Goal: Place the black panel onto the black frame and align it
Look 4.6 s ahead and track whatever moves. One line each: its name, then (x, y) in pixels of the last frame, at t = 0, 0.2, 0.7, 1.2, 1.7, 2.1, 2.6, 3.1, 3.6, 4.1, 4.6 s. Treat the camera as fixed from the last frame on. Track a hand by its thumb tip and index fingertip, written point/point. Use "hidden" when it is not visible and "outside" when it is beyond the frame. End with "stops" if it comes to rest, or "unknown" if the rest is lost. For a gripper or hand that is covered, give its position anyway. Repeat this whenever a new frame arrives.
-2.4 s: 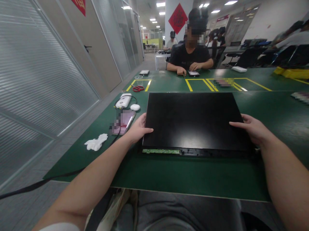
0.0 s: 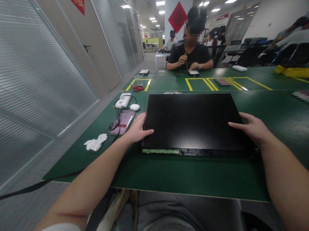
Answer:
black flat panel: (194, 120) (193, 121) (192, 125) (191, 125) (190, 126) (190, 126) (190, 126) (191, 126) (190, 126) (191, 125) (191, 123)
left hand: (153, 131)/(150, 114) (153, 131)/(150, 115) (154, 132)/(151, 123) (155, 133)/(151, 123) (155, 133)/(151, 122) (155, 133)/(151, 122) (155, 133)/(151, 121) (154, 132)/(150, 119) (152, 129)/(151, 120) (152, 123)/(151, 115) (147, 121)/(143, 114)
right hand: (227, 124)/(230, 116) (226, 124)/(229, 117) (225, 125)/(229, 120) (225, 125)/(230, 121) (225, 126)/(230, 122) (224, 126)/(230, 124) (229, 126)/(229, 124) (235, 126)/(235, 123) stops

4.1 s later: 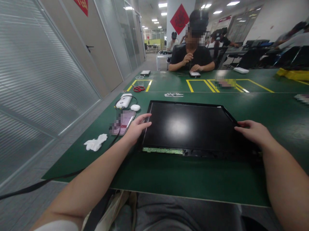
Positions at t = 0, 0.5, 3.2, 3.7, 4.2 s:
black flat panel: (192, 126) (192, 125) (214, 118) (252, 107) (273, 112)
left hand: (152, 124)/(151, 116) (147, 122)/(144, 115) (145, 113)/(154, 117) (155, 128)/(155, 122) (155, 132)/(156, 125)
right hand: (235, 128)/(237, 126) (234, 128)/(236, 126) (276, 114)/(271, 110) (290, 117)/(293, 113) outside/(307, 121)

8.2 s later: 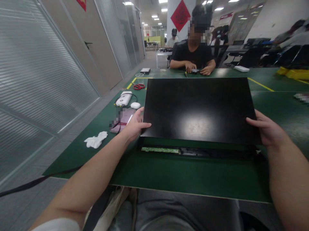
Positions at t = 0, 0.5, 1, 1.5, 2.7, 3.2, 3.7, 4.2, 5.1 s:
black flat panel: (199, 109) (195, 113) (194, 116) (196, 118) stops
left hand: (152, 126)/(148, 109) (154, 126)/(148, 111) (156, 128)/(151, 114) (156, 129)/(152, 115) (156, 129)/(153, 110) (156, 129)/(154, 108) (156, 128)/(153, 107) (156, 128)/(154, 109) (156, 129)/(154, 112)
right hand: (242, 121)/(240, 110) (236, 122)/(234, 113) (234, 122)/(233, 113) (235, 124)/(236, 115) (233, 122)/(236, 116) (232, 123)/(236, 116) (233, 123)/(237, 116) (233, 123)/(237, 116) (232, 123)/(234, 115)

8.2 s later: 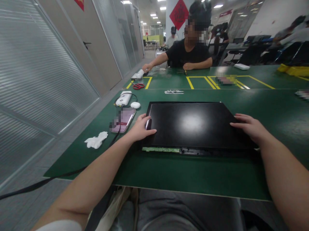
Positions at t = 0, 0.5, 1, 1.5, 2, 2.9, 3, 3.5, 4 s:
left hand: (156, 131)/(151, 119) (155, 131)/(152, 119) (155, 131)/(152, 119) (155, 131)/(153, 119) (156, 131)/(152, 119) (154, 128)/(151, 119) (154, 128)/(151, 119) (150, 120)/(152, 112) (147, 118)/(147, 110)

